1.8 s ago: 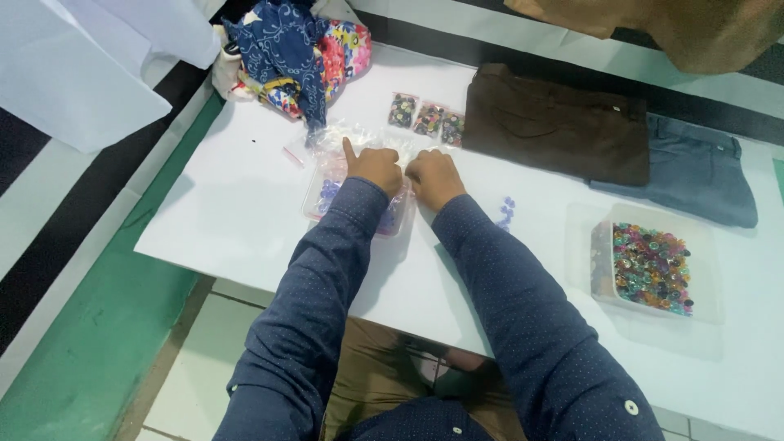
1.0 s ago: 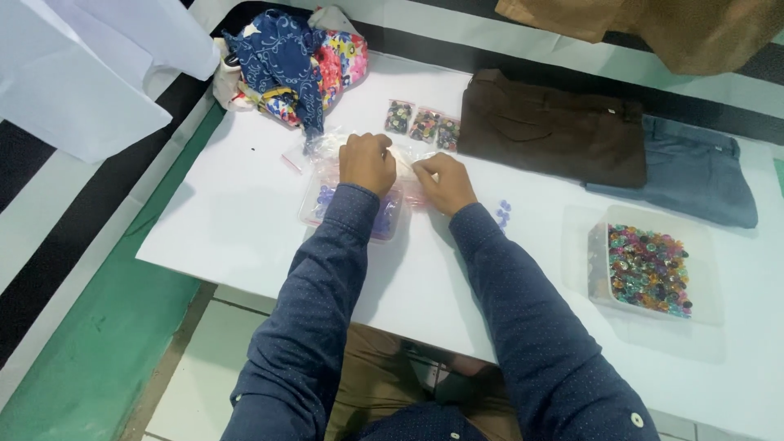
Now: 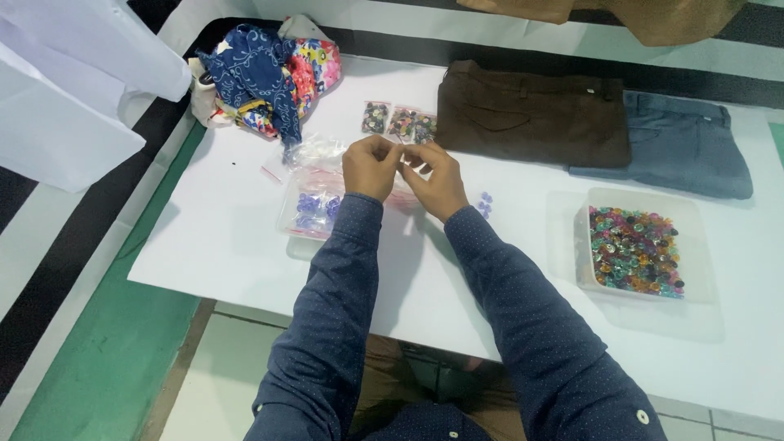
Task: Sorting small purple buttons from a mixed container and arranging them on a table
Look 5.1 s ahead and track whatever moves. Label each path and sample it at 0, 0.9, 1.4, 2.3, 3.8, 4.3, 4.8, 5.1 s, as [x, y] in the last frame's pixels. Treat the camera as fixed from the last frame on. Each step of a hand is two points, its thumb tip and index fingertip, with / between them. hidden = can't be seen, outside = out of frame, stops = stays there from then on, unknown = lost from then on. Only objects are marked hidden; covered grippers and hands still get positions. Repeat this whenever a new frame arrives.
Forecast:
small clear zip bag: [403, 158] [476, 155] [476, 161] [475, 165] [477, 159] [464, 147] [468, 153] [475, 157]
left hand: [401, 148]/[397, 150] [468, 162]/[475, 147] [478, 179]/[481, 135] [486, 173]/[485, 146] [489, 174]/[481, 143] [475, 155]/[462, 128] [480, 162]/[469, 133] [486, 167]/[477, 137]
right hand: [396, 164]/[398, 151] [488, 156]/[485, 150] [482, 160]/[480, 153] [489, 156]/[485, 154] [492, 150]/[487, 144] [479, 189]/[476, 184] [483, 194]/[476, 189] [499, 150]/[499, 142]

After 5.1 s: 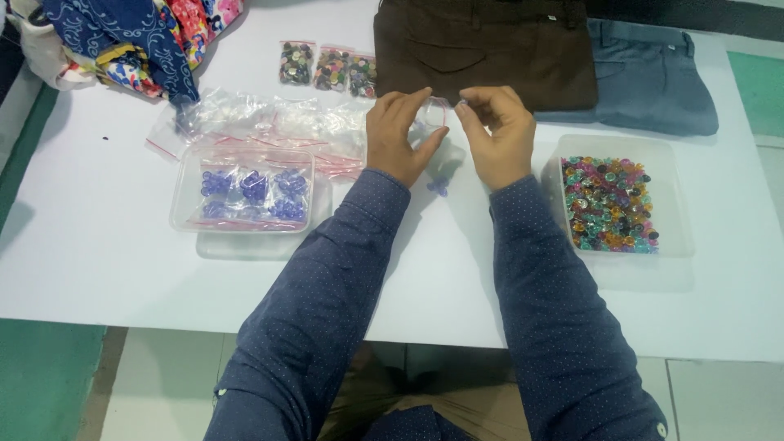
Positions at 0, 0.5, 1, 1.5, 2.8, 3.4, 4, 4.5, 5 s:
small clear zip bag: [431, 116] [426, 111] [427, 114] [426, 115] [432, 113] [446, 129] [464, 122] [458, 131] [451, 148]
small purple buttons: [439, 185] [439, 185] [437, 187] [423, 123] [426, 121] [442, 134] [464, 127] [460, 149] [454, 160]
left hand: [446, 128]/[432, 90] [441, 121]/[422, 84] [440, 121]/[426, 85] [442, 124]/[427, 87] [446, 124]/[432, 86] [459, 140]/[454, 99] [448, 145]/[449, 94] [445, 123]/[441, 123] [433, 139]/[425, 142]
right hand: [462, 105]/[462, 95] [450, 137]/[446, 131] [448, 187]/[427, 179] [442, 160]/[439, 155] [456, 146]/[453, 135] [458, 135]/[463, 125] [485, 112]/[484, 116] [464, 143]/[464, 124] [468, 128]/[467, 129]

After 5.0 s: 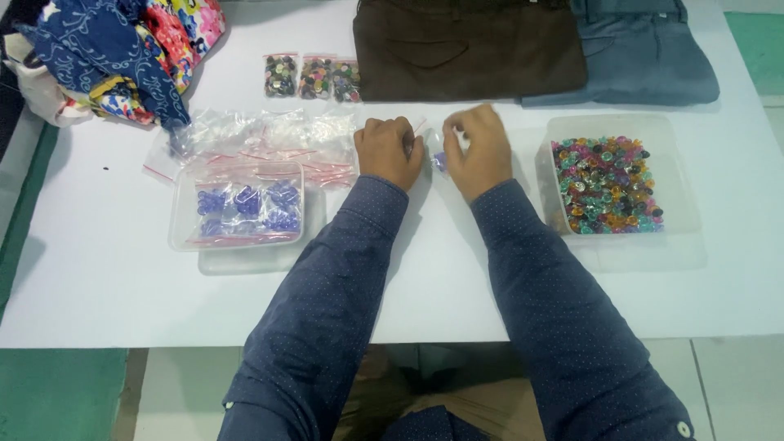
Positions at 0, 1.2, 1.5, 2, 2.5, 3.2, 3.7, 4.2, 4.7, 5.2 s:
small clear zip bag: [435, 148] [400, 189] [339, 228] [206, 210] [218, 215] [245, 207] [260, 214] stops
small purple buttons: [440, 160] [406, 204] [345, 234] [209, 204] [211, 230] [239, 215] hidden hidden hidden hidden
left hand: [418, 141]/[411, 144] [369, 206]/[356, 169] [300, 257]/[281, 222] [196, 240]/[166, 212] [170, 199]/[158, 179] [220, 197]/[202, 176] [228, 228]/[210, 214] [416, 193]/[408, 164] [447, 183]/[435, 151] [524, 204]/[542, 169]
right hand: [449, 128]/[448, 129] [398, 179]/[399, 161] [333, 221]/[330, 192] [201, 199]/[186, 179] [222, 217]/[222, 203] [232, 231]/[235, 189] [252, 222]/[252, 192] [431, 177]/[440, 148] [457, 180]/[452, 163] [548, 196]/[544, 183]

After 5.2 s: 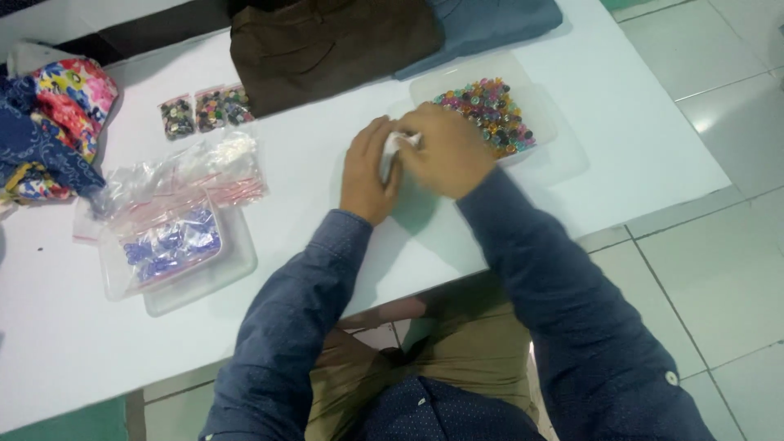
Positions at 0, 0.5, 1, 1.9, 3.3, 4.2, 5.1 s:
left hand: [396, 157]/[395, 122] [465, 131]/[466, 113] [454, 130]/[464, 130] [466, 114]/[468, 107] [448, 104]/[455, 87] [452, 97]/[462, 82] [433, 78]/[440, 66]
right hand: [401, 143]/[397, 133] [503, 122]/[498, 116] [520, 95]/[508, 86] [478, 95]/[475, 82] [498, 117]/[492, 101] [509, 88]/[499, 79] [496, 93]/[479, 81]

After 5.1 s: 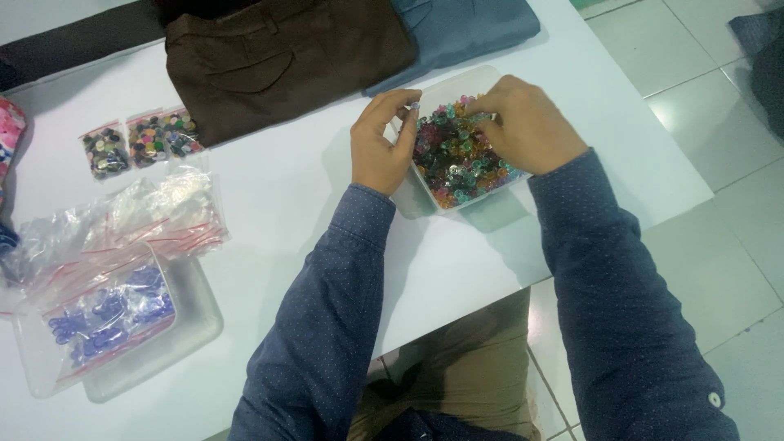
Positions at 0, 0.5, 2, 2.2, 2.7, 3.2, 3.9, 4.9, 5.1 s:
left hand: [413, 111]/[420, 97] [412, 110]/[421, 92] [442, 129]/[451, 111] [440, 133]/[449, 116] [437, 133]/[448, 117] [436, 132]/[448, 115] [438, 132]/[449, 115] stops
right hand: [482, 123]/[461, 108] [460, 129]/[448, 121] [507, 107]/[498, 100] [504, 119]/[494, 116] [489, 109]/[480, 107] [486, 119]/[483, 117] [492, 125]/[472, 111] [469, 137]/[462, 106] [472, 134]/[464, 103]

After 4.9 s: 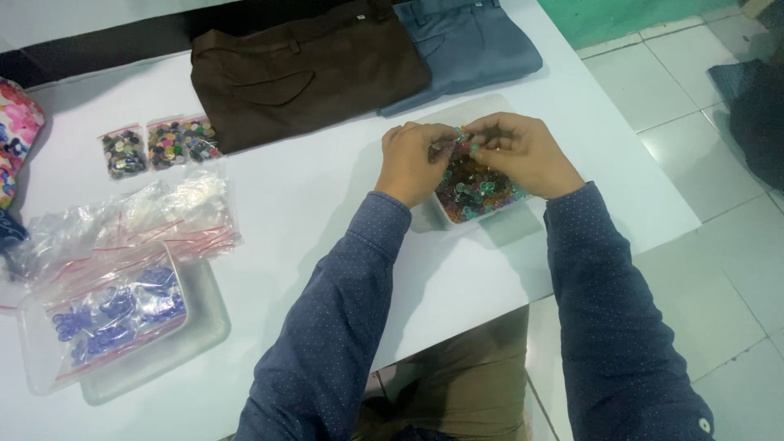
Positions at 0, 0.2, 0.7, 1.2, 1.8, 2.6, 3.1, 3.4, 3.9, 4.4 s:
left hand: [446, 149]/[457, 135] [448, 150]/[461, 135] [456, 181]/[466, 180] [458, 184]/[468, 178] [467, 186]/[480, 180] [463, 151]/[465, 150] [448, 154]/[447, 142] [441, 150]/[443, 136] [439, 145]/[442, 135] [430, 146]/[432, 137]
right hand: [475, 158]/[470, 130] [478, 156]/[472, 128] [495, 186]/[485, 178] [528, 156]/[502, 123] [548, 153]/[542, 101] [536, 153]/[518, 119] [486, 170]/[478, 155] [446, 200]/[437, 177] [469, 156]/[459, 143] [453, 161]/[444, 143]

